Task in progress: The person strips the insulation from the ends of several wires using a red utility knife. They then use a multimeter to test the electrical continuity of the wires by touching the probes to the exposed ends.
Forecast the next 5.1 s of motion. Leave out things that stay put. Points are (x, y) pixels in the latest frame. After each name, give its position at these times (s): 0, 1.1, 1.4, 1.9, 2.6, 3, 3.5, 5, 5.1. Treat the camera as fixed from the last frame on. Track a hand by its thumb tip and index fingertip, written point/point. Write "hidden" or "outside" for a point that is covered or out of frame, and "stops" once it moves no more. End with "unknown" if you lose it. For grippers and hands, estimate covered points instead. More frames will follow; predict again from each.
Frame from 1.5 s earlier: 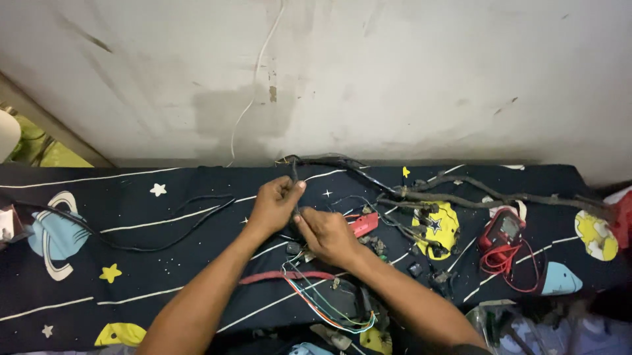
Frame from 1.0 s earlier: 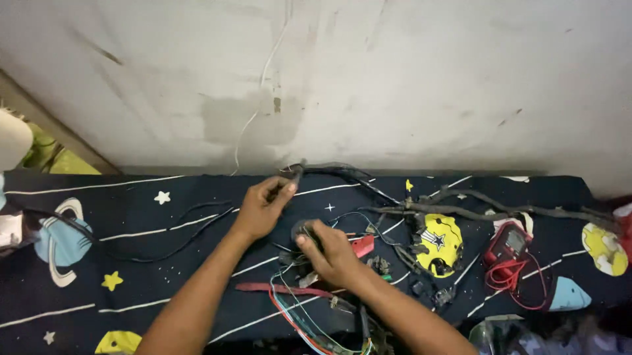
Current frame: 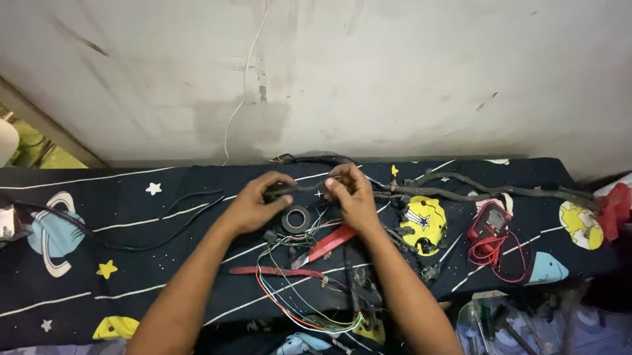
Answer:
wiring harness with colored wires: (314, 276) (314, 276) (314, 276) (314, 276) (304, 271) (306, 269) (305, 267) (299, 270) (299, 269)
black wire sleeve piece: (307, 186) (224, 221) (173, 222) (168, 219) (172, 229) stops
left hand: (291, 201)/(295, 185) (202, 228)/(206, 215) (161, 230)/(158, 219) (146, 228)/(141, 221) (272, 243)/(278, 221) (284, 233)/(285, 219) (234, 176)/(226, 171) (241, 178)/(223, 171) (251, 179)/(240, 173)
right hand: (327, 181)/(330, 174) (260, 214)/(266, 207) (219, 208)/(218, 197) (233, 183)/(237, 178) (313, 251)/(302, 238) (317, 198)/(315, 196) (340, 187)/(342, 179) (359, 177)/(366, 155) (361, 172)/(364, 157)

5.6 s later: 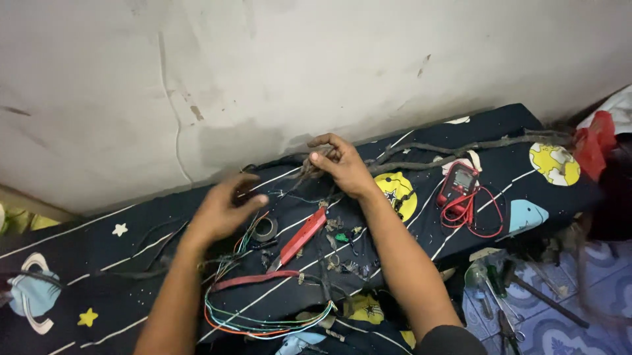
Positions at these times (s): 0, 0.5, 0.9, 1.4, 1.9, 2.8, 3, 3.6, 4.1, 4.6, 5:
left hand: (265, 200)/(259, 180) (264, 189)/(265, 178) (259, 186)/(258, 181) (229, 177)/(233, 178) (237, 184)/(240, 171) (242, 186)/(243, 168) (241, 185)/(243, 168) (243, 186)/(243, 169) (241, 185)/(242, 169) (241, 184)/(242, 169) (234, 181)/(238, 166)
right hand: (310, 156)/(309, 143) (309, 151)/(300, 144) (288, 188)/(296, 142) (293, 170)/(301, 142) (300, 166)/(299, 148) (302, 162)/(301, 150) (301, 163)/(302, 150) (301, 159)/(302, 158) (303, 157)/(302, 153) (309, 160)/(301, 146) (306, 159)/(310, 146)

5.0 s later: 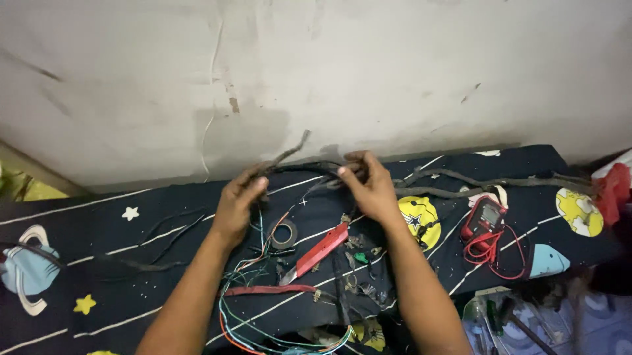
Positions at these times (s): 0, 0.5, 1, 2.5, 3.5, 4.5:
red digital multimeter: (485, 218) (485, 218) (485, 218) (484, 221) (481, 219) (274, 204)
wiring harness with colored wires: (288, 288) (292, 289) (307, 292) (301, 294) (330, 310) (290, 286)
left hand: (264, 182)/(268, 167) (273, 183)/(272, 175) (283, 196)/(290, 181) (313, 221)/(319, 201) (451, 248)/(459, 235) (262, 194)/(250, 180)
right hand: (340, 171)/(346, 158) (342, 178)/(347, 174) (324, 196)/(327, 172) (454, 235)/(497, 218) (472, 249)/(504, 242) (276, 248)/(284, 211)

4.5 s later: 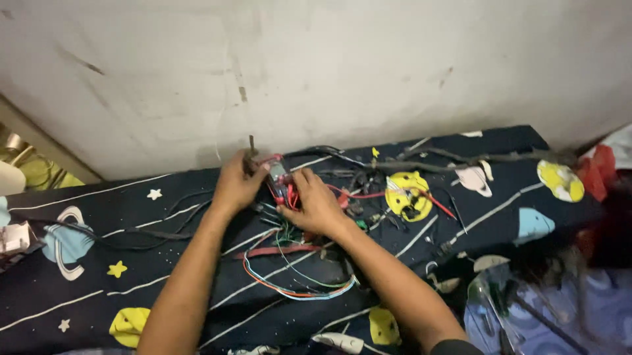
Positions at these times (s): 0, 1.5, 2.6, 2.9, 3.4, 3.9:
black electrical tape roll: (292, 206) (292, 206) (292, 206) (289, 198) (284, 184) (283, 159)
red digital multimeter: (278, 180) (264, 174) (262, 176) stops
left hand: (269, 166)/(257, 156) (263, 180)/(244, 148) (260, 183)/(250, 148) (256, 178)/(249, 150) stops
right hand: (282, 210)/(288, 178) (364, 214)/(376, 185) (292, 173)/(294, 168) (283, 196)/(285, 194) (290, 197)/(280, 182) (283, 158)/(277, 146)

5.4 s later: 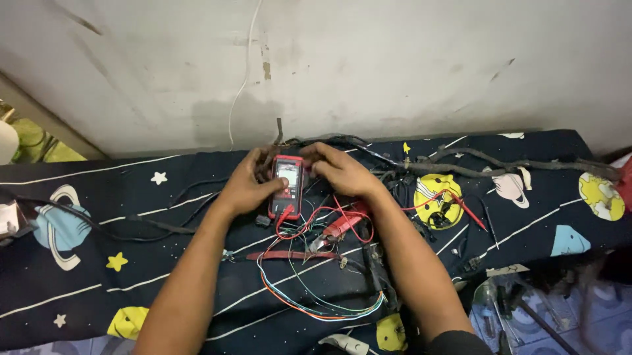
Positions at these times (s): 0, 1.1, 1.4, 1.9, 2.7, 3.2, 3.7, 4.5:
red digital multimeter: (286, 184) (286, 175) (286, 176) (286, 175) (288, 175) (293, 173) stops
left hand: (288, 184)/(279, 157) (285, 178)/(274, 148) (288, 182)/(276, 148) (285, 181)/(276, 147) (287, 179)/(271, 142) (353, 210)/(354, 202) (389, 245)/(375, 227) (348, 214)/(346, 200)
right hand: (311, 167)/(300, 158) (302, 177)/(295, 152) (299, 176)/(293, 149) (300, 177)/(294, 151) (307, 169)/(300, 141) (356, 122)/(345, 113) (362, 98)/(344, 88) (350, 116)/(341, 98)

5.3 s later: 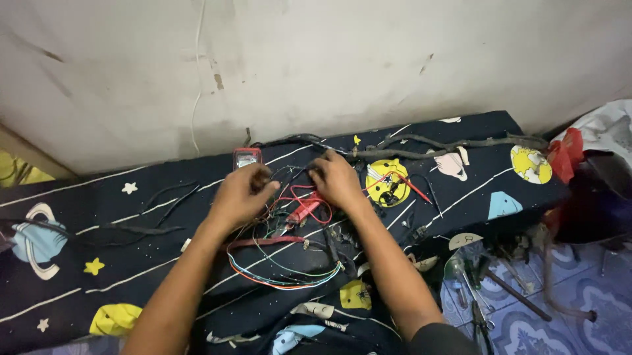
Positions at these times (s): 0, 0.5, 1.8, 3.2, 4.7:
red test probe: (418, 190) hidden (425, 197) (245, 167) (165, 165)
black test probe: (434, 196) (434, 196) (439, 196) (266, 148) (318, 126)
left hand: (275, 187)/(271, 177) (281, 177)/(277, 165) (420, 196)/(424, 185) (247, 164)/(243, 161) (177, 150)/(179, 154)
right hand: (311, 174)/(312, 169) (383, 181)/(386, 174) (439, 202)/(441, 190) (263, 145)/(252, 133) (309, 120)/(319, 127)

